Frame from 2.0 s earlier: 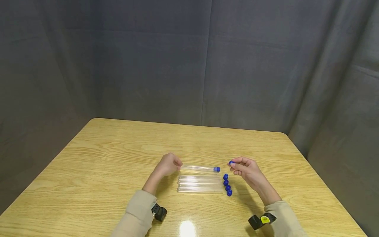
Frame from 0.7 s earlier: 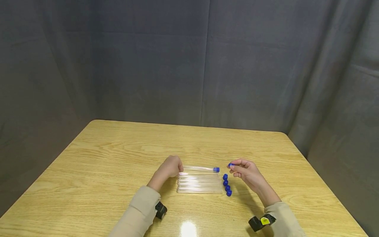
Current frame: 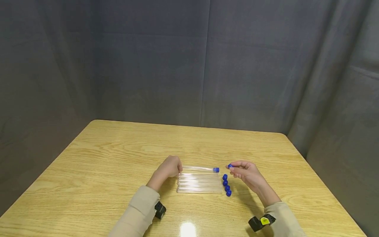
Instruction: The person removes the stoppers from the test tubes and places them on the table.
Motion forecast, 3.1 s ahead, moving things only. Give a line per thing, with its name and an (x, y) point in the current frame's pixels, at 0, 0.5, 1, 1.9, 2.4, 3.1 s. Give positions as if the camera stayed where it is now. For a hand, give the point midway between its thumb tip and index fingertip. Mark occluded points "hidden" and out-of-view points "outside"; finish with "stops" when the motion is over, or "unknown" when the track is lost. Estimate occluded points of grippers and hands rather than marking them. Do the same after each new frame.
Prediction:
left hand: (181, 171) (188, 161) (191, 156) (187, 157) (187, 156) (190, 150)
right hand: (229, 164) (227, 160) (224, 158) (223, 167) (223, 166) (223, 155)

